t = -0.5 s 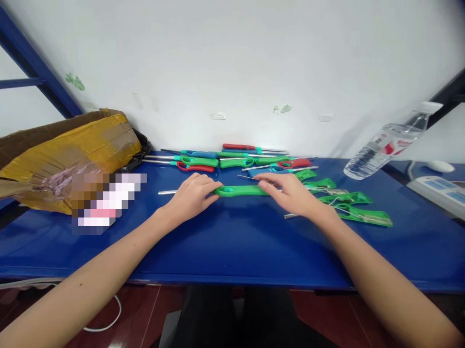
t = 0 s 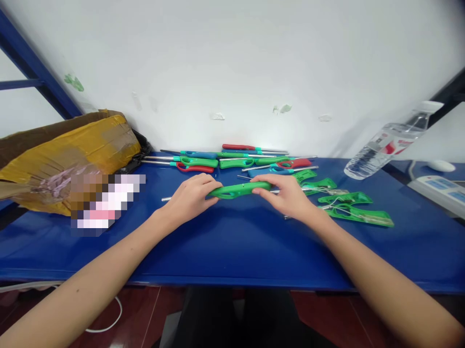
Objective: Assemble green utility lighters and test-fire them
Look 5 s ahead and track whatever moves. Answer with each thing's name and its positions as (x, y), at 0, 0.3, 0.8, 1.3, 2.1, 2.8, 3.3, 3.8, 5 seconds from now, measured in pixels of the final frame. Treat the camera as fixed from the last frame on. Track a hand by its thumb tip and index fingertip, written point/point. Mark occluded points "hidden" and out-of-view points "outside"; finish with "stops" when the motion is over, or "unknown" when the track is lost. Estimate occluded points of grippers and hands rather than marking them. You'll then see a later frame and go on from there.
green utility lighter: (229, 191) (226, 192) (226, 191) (226, 188) (230, 193) (228, 201) (227, 201) (225, 199) (222, 198)
small screwdriver: (251, 178) (251, 178) (251, 178) (251, 178) (251, 178) (251, 178) (251, 178) (262, 180) (252, 176)
left hand: (221, 195)/(223, 189) (225, 200)/(223, 195) (223, 199)/(222, 194) (221, 194)/(220, 187) (223, 197)/(226, 189) (225, 210)/(229, 198) (226, 211)/(229, 198) (224, 207)/(225, 198) (212, 186)/(222, 188)
right hand: (254, 190)/(250, 186) (255, 192)/(249, 187) (251, 193)/(246, 189) (253, 191)/(248, 185) (250, 193)/(246, 189) (244, 197)/(241, 196) (243, 202)/(239, 199) (268, 178)/(266, 178) (259, 177)/(256, 176)

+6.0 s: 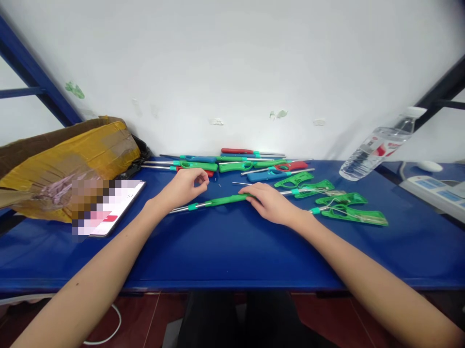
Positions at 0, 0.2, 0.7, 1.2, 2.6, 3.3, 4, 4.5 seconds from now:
green utility lighter: (217, 201) (221, 200) (227, 198) (225, 198) (233, 190) stops
small screwdriver: (248, 184) (248, 184) (253, 182) (256, 184) (266, 161) stops
left hand: (206, 184)/(207, 185) (211, 186)/(211, 187) (226, 196)/(227, 195) (227, 191)/(228, 190) (235, 186)/(234, 187) (250, 182)/(246, 184) (251, 184)/(246, 185) (249, 186)/(247, 188)
right hand: (248, 198)/(238, 196) (249, 195)/(236, 194) (257, 184)/(249, 183) (263, 183)/(263, 187) (272, 166)/(271, 164) stops

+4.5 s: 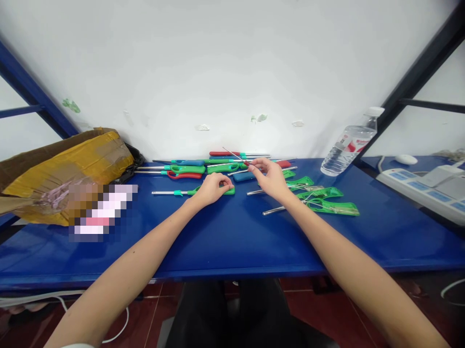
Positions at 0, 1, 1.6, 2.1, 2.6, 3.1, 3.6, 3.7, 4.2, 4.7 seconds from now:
small screwdriver: (244, 162) (251, 162) (243, 165) (245, 164) (245, 165) (241, 165) (239, 166) (239, 165) (234, 170) (231, 169)
left hand: (233, 186)/(232, 188) (218, 195)/(220, 187) (218, 198)/(223, 187) (219, 198)/(223, 188) (219, 198)/(224, 188) (219, 198)/(223, 188) (218, 197)/(219, 177) (218, 196)/(216, 175) (216, 195)/(219, 189) (216, 195)/(218, 188)
right hand: (249, 166)/(250, 166) (254, 140)/(252, 144) (247, 141)/(243, 160) (251, 141)/(246, 160) (251, 141)/(247, 159) (242, 144)/(241, 163) (237, 144)/(234, 155) (238, 143)/(235, 155) (228, 155)/(233, 160) (230, 156)/(226, 160)

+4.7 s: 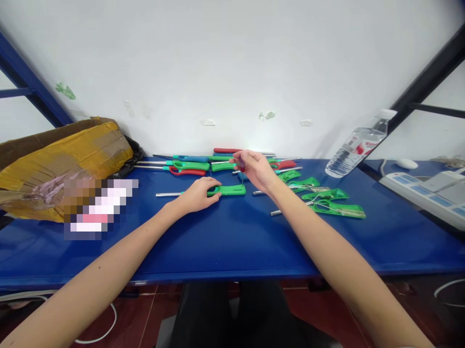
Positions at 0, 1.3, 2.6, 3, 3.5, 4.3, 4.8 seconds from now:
right hand: (242, 152)/(235, 157) (244, 147)/(237, 156) (252, 139)/(248, 152) (250, 148)/(247, 154) (252, 139)/(244, 150) (248, 143)/(246, 154) (246, 150)/(239, 156)

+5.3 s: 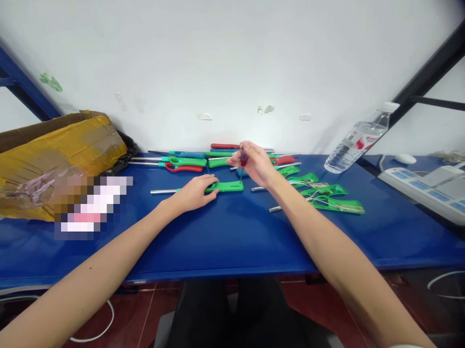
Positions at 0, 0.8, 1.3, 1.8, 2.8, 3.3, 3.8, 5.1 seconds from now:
green utility lighter: (218, 187) (218, 187) (218, 186) (218, 187) (218, 187) (218, 188) (218, 187) (209, 172)
small screwdriver: (243, 161) (243, 160) (245, 159) (243, 160) (243, 161) (241, 160) (241, 161) (239, 178)
left hand: (219, 190)/(222, 184) (219, 190)/(222, 185) (219, 190)/(222, 185) (219, 191)/(221, 184) (218, 191)/(221, 184) (219, 190)/(221, 184) (219, 190)/(222, 183) (213, 179)/(216, 168)
right hand: (246, 141)/(242, 149) (241, 147)/(241, 151) (251, 134)/(239, 149) (246, 145)/(239, 150) (244, 140)/(239, 155) (244, 147)/(235, 153) (237, 152)/(239, 152) (245, 180)/(246, 176)

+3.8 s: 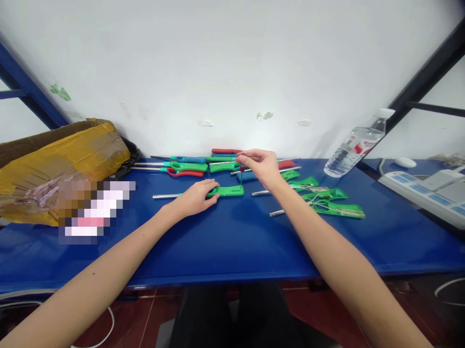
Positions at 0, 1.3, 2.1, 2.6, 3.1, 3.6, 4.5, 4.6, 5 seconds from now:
green utility lighter: (219, 191) (210, 177) (218, 173) (219, 181) (219, 181) (220, 183) stops
small screwdriver: (241, 166) (239, 183) stops
left hand: (220, 195)/(222, 188) (213, 184)/(217, 173) (214, 183)/(219, 172) (207, 163)/(212, 171) (221, 173)/(219, 189) (218, 176)/(222, 190) (231, 185)/(235, 195) stops
right hand: (237, 158)/(239, 157) (245, 184)/(246, 180) (231, 186)/(222, 172) (224, 186)/(219, 188) (219, 184)/(222, 193) (220, 186)/(220, 194) (223, 192)/(227, 200) (226, 195)/(227, 201) (226, 195)/(231, 201)

